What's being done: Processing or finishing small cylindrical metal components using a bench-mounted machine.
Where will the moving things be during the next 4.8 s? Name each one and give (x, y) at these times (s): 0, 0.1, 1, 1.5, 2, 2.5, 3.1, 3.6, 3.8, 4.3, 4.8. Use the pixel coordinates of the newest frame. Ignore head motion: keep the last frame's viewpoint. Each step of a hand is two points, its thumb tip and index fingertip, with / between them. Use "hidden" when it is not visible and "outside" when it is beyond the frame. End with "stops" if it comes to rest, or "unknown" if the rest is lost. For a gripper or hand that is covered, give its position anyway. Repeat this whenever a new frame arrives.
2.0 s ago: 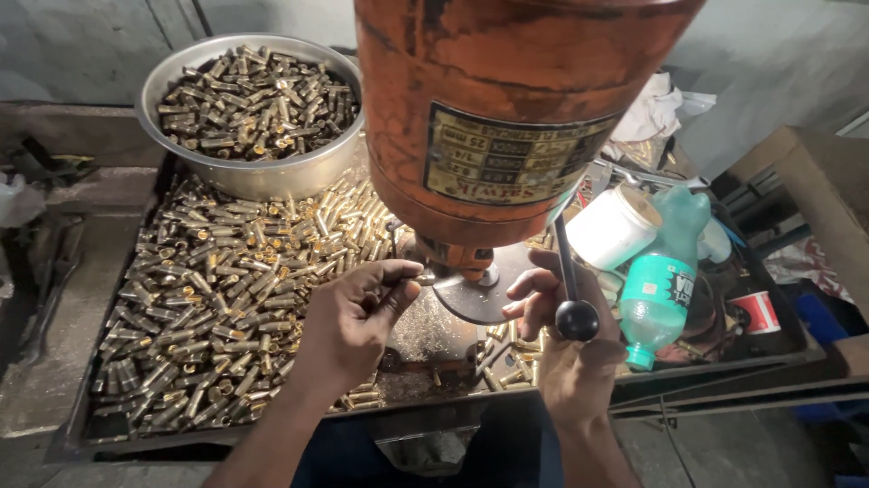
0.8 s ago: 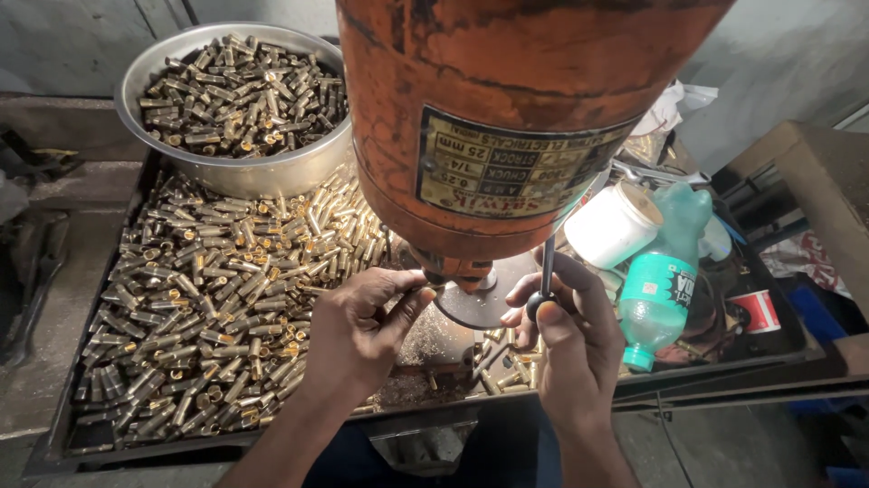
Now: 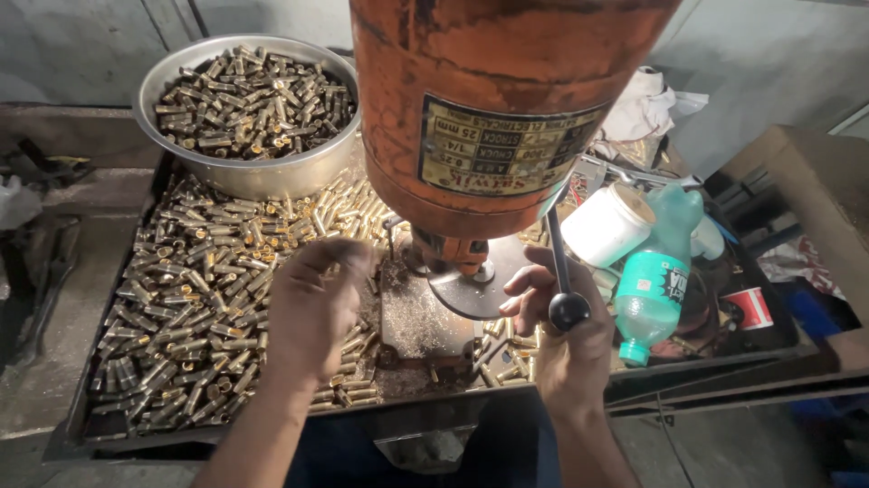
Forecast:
feed lever with black ball knob: (565, 290) (565, 292) (565, 289) (566, 287) (541, 280) (534, 274) (568, 290) (566, 291) stops
small brass cylinder: hidden hidden hidden hidden hidden hidden hidden hidden hidden (402, 272) (429, 272)
left hand: (378, 265)/(379, 261) (324, 244)/(326, 245) (371, 263)/(374, 250) (427, 282)/(423, 267) (429, 283)/(424, 266) (428, 283)/(425, 268) (336, 244)/(342, 246) (351, 280)/(349, 265) (325, 298)/(323, 294) (393, 281)/(402, 269) (431, 284)/(422, 267)
right hand: (604, 329)/(534, 252) (601, 328)/(534, 253) (605, 331)/(533, 252) (603, 324)/(536, 250) (551, 294)/(538, 249) (537, 288)/(533, 250) (590, 309)/(537, 256) (609, 333)/(536, 254) (606, 334)/(536, 255) (604, 330)/(534, 254) (595, 324)/(534, 251)

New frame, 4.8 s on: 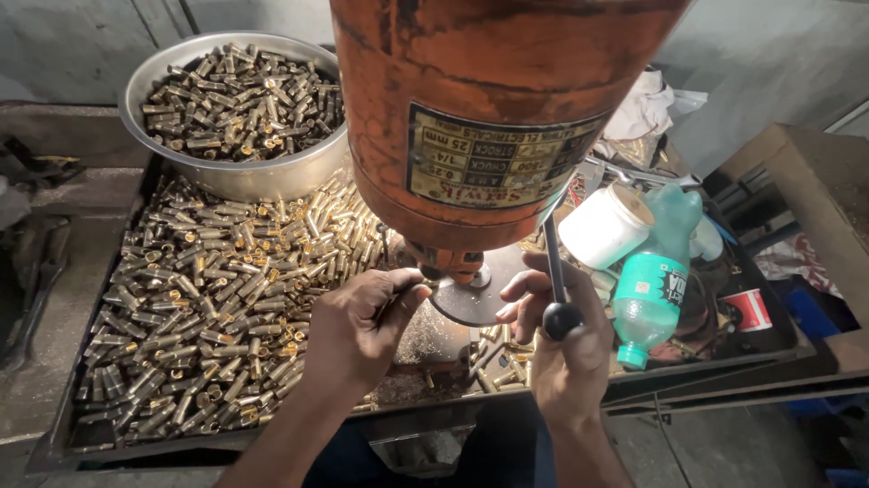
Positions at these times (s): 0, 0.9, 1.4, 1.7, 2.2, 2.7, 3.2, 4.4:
feed lever with black ball knob: (559, 300) (536, 285) (567, 303) (566, 305) (566, 304) (568, 304) (556, 301) (539, 284)
small brass cylinder: hidden hidden hidden hidden hidden (409, 279) (426, 284) (429, 283)
left hand: (426, 294)/(416, 275) (424, 291)/(417, 277) (417, 295)/(414, 280) (276, 237)/(287, 248) (312, 256)/(306, 256) (396, 291)/(399, 275) (422, 295)/(415, 276) (423, 293)/(418, 277)
right hand: (595, 339)/(532, 258) (545, 300)/(537, 254) (591, 317)/(536, 256) (628, 364)/(534, 257) (614, 345)/(540, 258) (625, 351)/(540, 253) (598, 332)/(540, 249) (539, 298)/(536, 256)

